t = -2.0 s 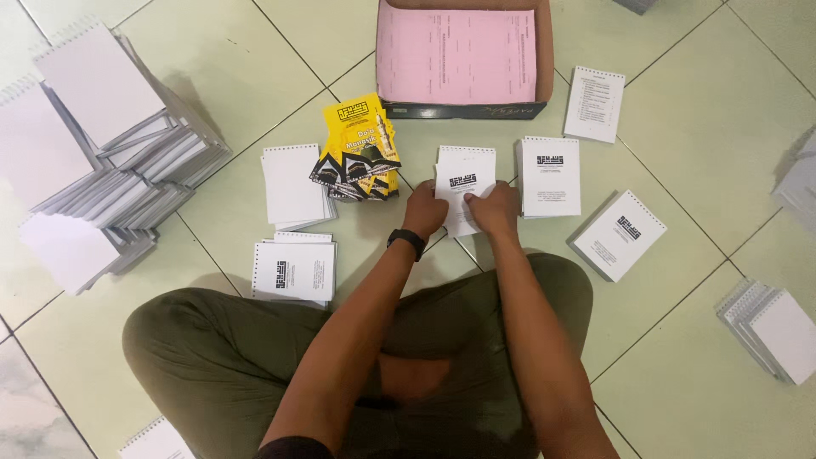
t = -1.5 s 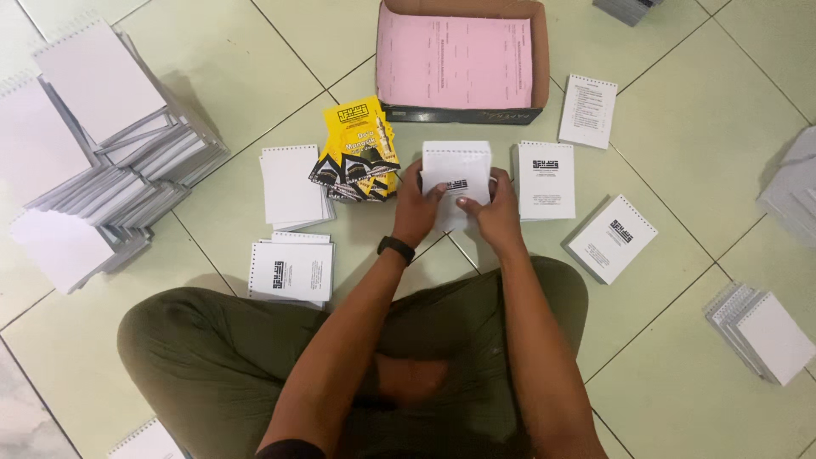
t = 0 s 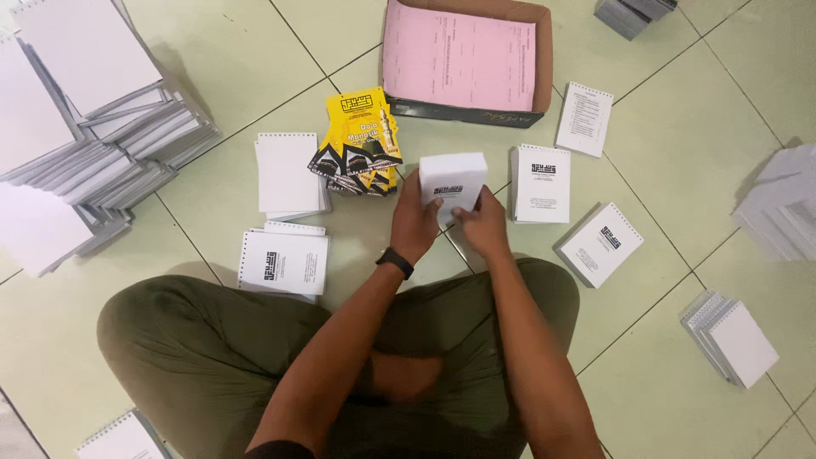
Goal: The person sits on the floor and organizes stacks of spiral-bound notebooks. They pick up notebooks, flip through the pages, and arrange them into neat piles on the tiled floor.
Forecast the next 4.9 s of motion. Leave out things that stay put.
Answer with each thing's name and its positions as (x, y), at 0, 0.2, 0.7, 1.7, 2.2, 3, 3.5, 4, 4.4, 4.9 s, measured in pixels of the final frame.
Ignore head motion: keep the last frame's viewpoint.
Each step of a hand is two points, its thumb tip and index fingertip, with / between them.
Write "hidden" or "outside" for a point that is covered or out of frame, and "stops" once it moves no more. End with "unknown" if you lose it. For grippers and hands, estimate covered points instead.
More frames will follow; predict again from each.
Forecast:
white notebook page stack with black logo: (453, 186) (451, 202) (446, 201) stops
left hand: (440, 195)/(422, 165) (444, 204)/(421, 180) (443, 238)/(449, 206) (449, 216)/(441, 198) (451, 209)/(445, 193) (452, 208)/(449, 186) (454, 205)/(447, 188) (454, 200)/(448, 184) stops
right hand: (453, 210)/(463, 197) (457, 222)/(463, 212) (452, 221)/(463, 216) (490, 192)/(464, 213) stops

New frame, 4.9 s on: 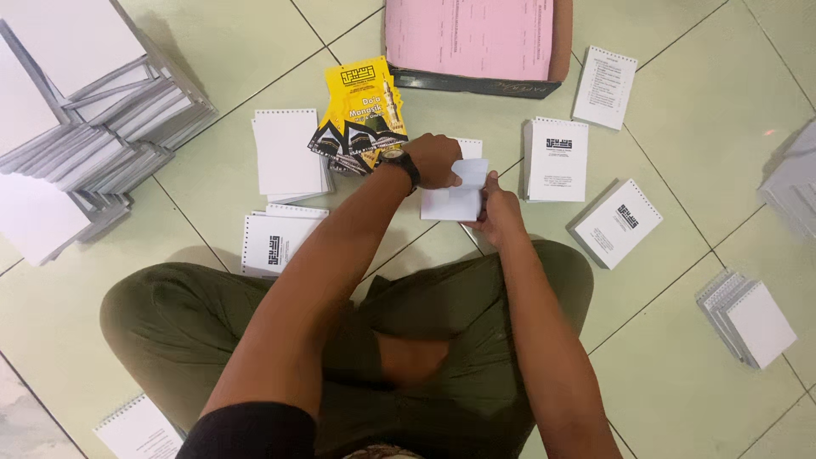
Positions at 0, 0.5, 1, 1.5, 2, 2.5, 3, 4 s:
white notebook page stack with black logo: (451, 182) (452, 182) (452, 181) (452, 181) (453, 181) (455, 178) (464, 172) (454, 144)
white notebook with black logo: hidden hidden hidden hidden hidden hidden (443, 177) (408, 234)
left hand: (462, 179)/(458, 159) (461, 180)/(458, 162) (461, 181)/(458, 160) (462, 181)/(456, 165) (462, 179)/(456, 164) (458, 198)/(467, 177) (447, 208)/(447, 186) (418, 259)/(425, 245)
right hand: (497, 172)/(475, 193) (493, 174)/(470, 192) (492, 178)/(475, 192) (495, 176)/(472, 192) (491, 175)/(471, 192) (469, 194)/(469, 195) (473, 187)/(476, 184) (425, 198)/(415, 208)

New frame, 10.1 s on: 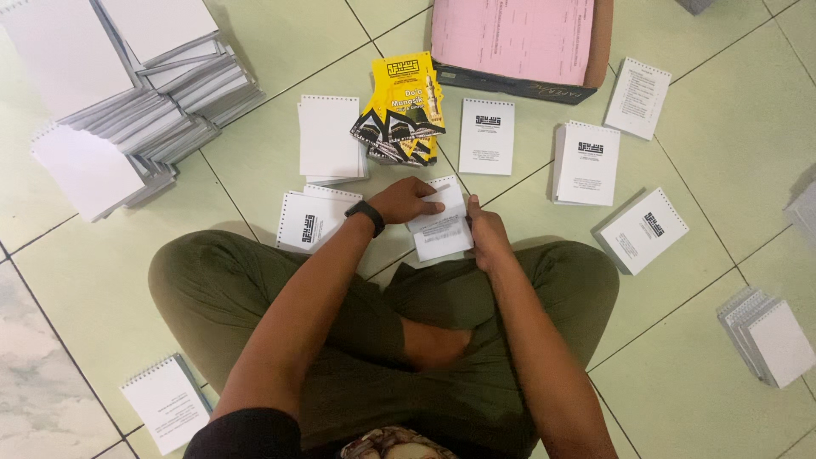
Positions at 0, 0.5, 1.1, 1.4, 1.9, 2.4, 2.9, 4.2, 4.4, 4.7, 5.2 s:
white notebook with black logo: (437, 218) (437, 218) (437, 218) (436, 218) (437, 218) (436, 217) (436, 217) (437, 216) (437, 216) (438, 211) (477, 134)
left hand: (443, 208)/(441, 207) (442, 208)/(439, 207) (443, 209)/(440, 204) (443, 208)/(442, 206) (441, 209)/(441, 207) (442, 208)/(441, 202) (443, 208)/(443, 205) (440, 207)/(441, 205) (442, 206)/(440, 202) (438, 207)/(437, 205) (391, 238)/(395, 231)
right hand: (470, 195)/(460, 212) (469, 194)/(459, 214) (472, 195)/(462, 212) (469, 195)/(459, 212) (470, 194)/(459, 214) (467, 195)/(459, 211) (469, 194)/(458, 212) (470, 195)/(462, 212) (460, 212)/(456, 211) (459, 228)/(463, 211) (520, 129)/(510, 111)

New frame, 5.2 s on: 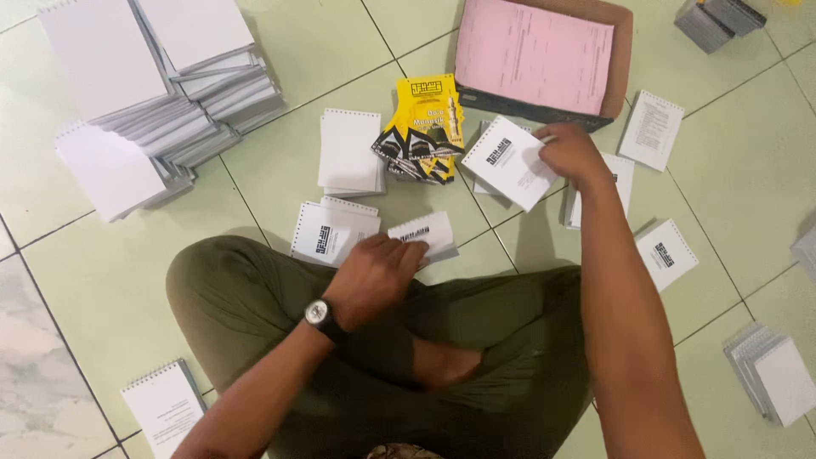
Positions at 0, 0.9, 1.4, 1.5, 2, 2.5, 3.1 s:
white notebook with black logo: (513, 162) (510, 189) stops
white notebook with black logo: (422, 242) (443, 254) (451, 229) (452, 227) (446, 227) (513, 162) (500, 157)
left hand: (419, 258)/(422, 251) (443, 296)/(450, 282) (432, 233)/(431, 216) (428, 230)/(432, 217) (427, 228)/(429, 221) (391, 206)/(383, 193) (319, 227)/(304, 222)
right hand: (542, 156)/(532, 138) (463, 245)/(484, 218) (461, 242)/(473, 216) (463, 238)/(474, 217) (457, 244)/(457, 230) (523, 187)/(528, 184) (471, 202)/(488, 189)

